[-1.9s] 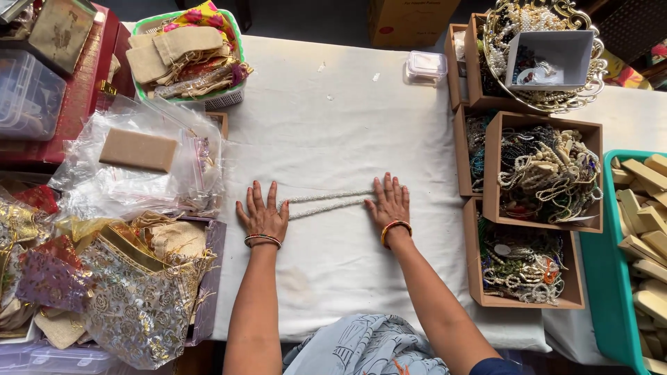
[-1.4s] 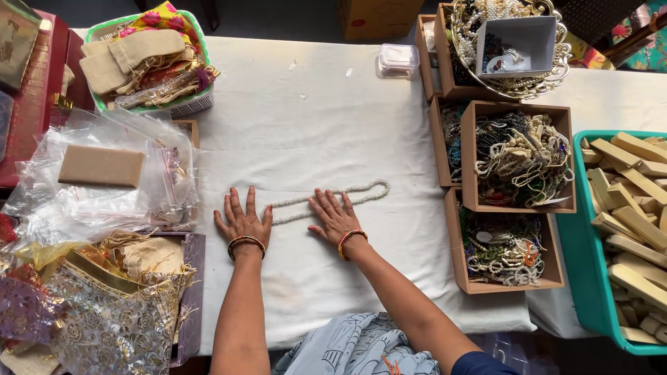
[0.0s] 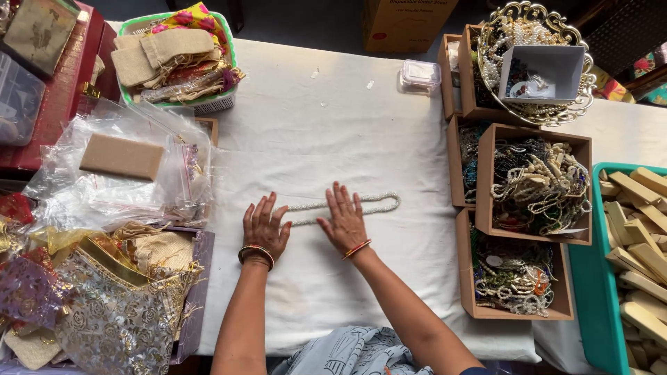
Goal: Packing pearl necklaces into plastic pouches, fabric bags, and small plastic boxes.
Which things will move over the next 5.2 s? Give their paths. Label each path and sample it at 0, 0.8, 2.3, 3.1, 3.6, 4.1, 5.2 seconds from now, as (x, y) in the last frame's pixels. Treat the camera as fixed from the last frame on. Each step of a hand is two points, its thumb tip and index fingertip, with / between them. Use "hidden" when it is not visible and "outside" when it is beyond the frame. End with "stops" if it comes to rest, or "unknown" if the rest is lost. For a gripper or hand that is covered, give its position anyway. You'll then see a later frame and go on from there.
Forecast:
left hand: (286, 220)/(280, 202) (289, 223)/(289, 206) (284, 220)/(276, 202) (287, 230)/(286, 225) (277, 224)/(278, 220) (270, 219)/(268, 207) (279, 217)/(273, 207)
right hand: (317, 218)/(329, 188) (299, 227)/(309, 194) (323, 220)/(334, 194) (337, 236)/(342, 221) (327, 224)/(338, 199) (368, 208)/(382, 190) (332, 225)/(339, 198)

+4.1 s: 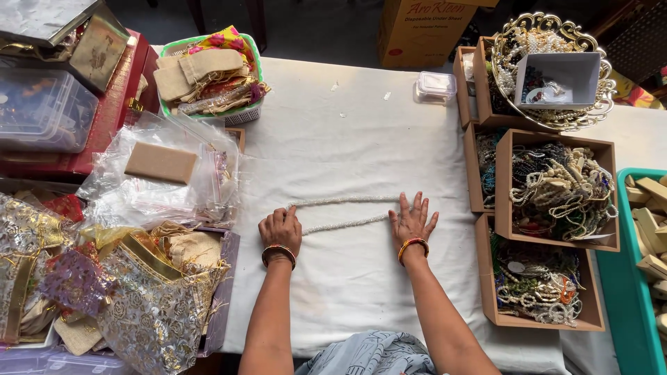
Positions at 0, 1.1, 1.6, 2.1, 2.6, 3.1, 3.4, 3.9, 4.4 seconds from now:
white pearl necklace: (349, 211) (356, 217) (359, 215) (360, 223) (368, 215) (360, 230) (359, 234) (347, 225) (367, 227)
left hand: (294, 219)/(293, 208) (303, 217)/(298, 208) (307, 227)/(298, 207) (317, 254)/(306, 229) (338, 236)/(326, 208) (304, 224)/(309, 225) (293, 228)/(301, 208) (316, 238)/(310, 219) (321, 236)/(312, 230)
right hand: (390, 211)/(403, 193) (353, 226)/(361, 201) (334, 267)/(332, 235) (335, 260)/(338, 227) (421, 223)/(427, 208) (411, 219)/(415, 218) (413, 224)/(423, 210) (390, 216)/(396, 201) (415, 236)/(420, 220)

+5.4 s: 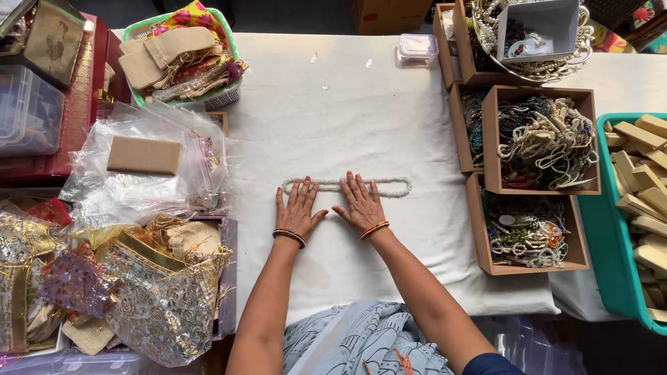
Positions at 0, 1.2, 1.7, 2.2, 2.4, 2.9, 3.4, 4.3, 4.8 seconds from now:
white pearl necklace: (346, 186) (350, 186) (347, 184) (354, 169) (352, 174) (345, 181) (357, 186) (347, 181) (351, 194)
left hand: (328, 210)/(317, 182) (303, 203)/(299, 183) (308, 200)/(298, 181) (284, 176)/(287, 170) (285, 187)/(291, 182) (301, 199)/(286, 173) (311, 188)/(306, 184) (340, 171)/(324, 150) (341, 189)/(349, 171)
right hand: (334, 207)/(341, 177) (367, 183)/(375, 169) (397, 183)/(395, 172) (422, 167)/(421, 161) (426, 177)/(418, 172) (390, 192)/(399, 170) (348, 189)/(346, 171) (351, 185)/(350, 188) (348, 195)/(358, 185)

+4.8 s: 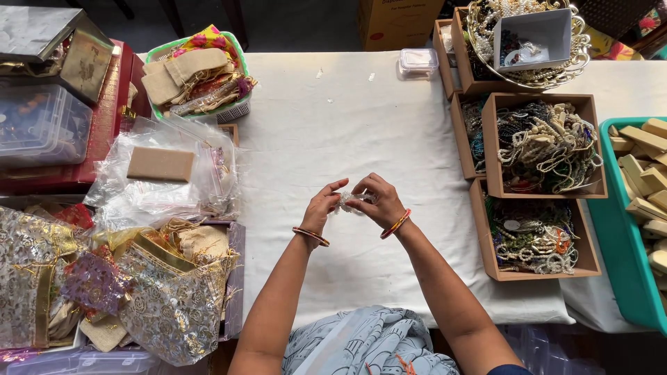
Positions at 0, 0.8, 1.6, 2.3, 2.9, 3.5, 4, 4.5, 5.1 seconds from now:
white pearl necklace: (349, 202) (351, 197) (340, 197) (347, 204) (354, 206) (342, 204) (334, 214) (339, 220) (367, 231)
left hand: (340, 198)/(347, 181) (353, 196)/(357, 185) (344, 186)/(320, 155) (332, 178)/(348, 173) (358, 203)/(346, 176) (348, 204)/(342, 177) (345, 212)/(315, 190) (344, 207)/(337, 204) (237, 162)/(240, 157)
right hand: (346, 202)/(355, 194) (346, 209)/(349, 185) (342, 222)/(347, 214) (355, 200)/(356, 195) (359, 197)/(364, 188) (348, 216)/(352, 205) (342, 219)/(340, 198) (341, 220)/(337, 198) (368, 229)/(365, 213)

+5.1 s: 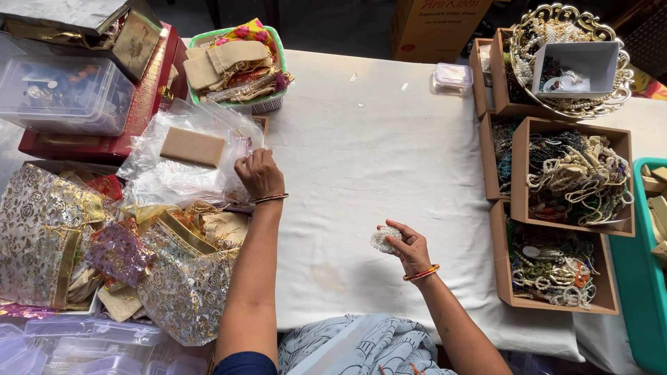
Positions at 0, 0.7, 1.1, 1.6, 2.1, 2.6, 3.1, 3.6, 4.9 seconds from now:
white pearl necklace: (386, 240) (373, 234) (371, 241) (377, 229) (380, 236) (375, 222) (370, 215) (347, 230) (359, 221)
small clear plastic pouch: (244, 151) (315, 131) (341, 195) (357, 206) (358, 203) (350, 198) (367, 217) (348, 226) (364, 216)
left hand: (264, 156)/(268, 151) (323, 157)/(338, 138) (355, 218)/(358, 177) (360, 218)/(359, 194) (342, 196)/(341, 197) (363, 225)/(374, 204) (365, 227)/(369, 203) (356, 218)/(355, 176) (354, 208)/(360, 194)
right hand: (387, 238)/(385, 221) (374, 233)/(373, 215) (364, 250)/(362, 214) (373, 230)/(375, 207) (376, 235)/(376, 225) (382, 218)/(375, 208) (369, 220)/(383, 206) (361, 227)/(360, 216) (405, 207)/(405, 189)

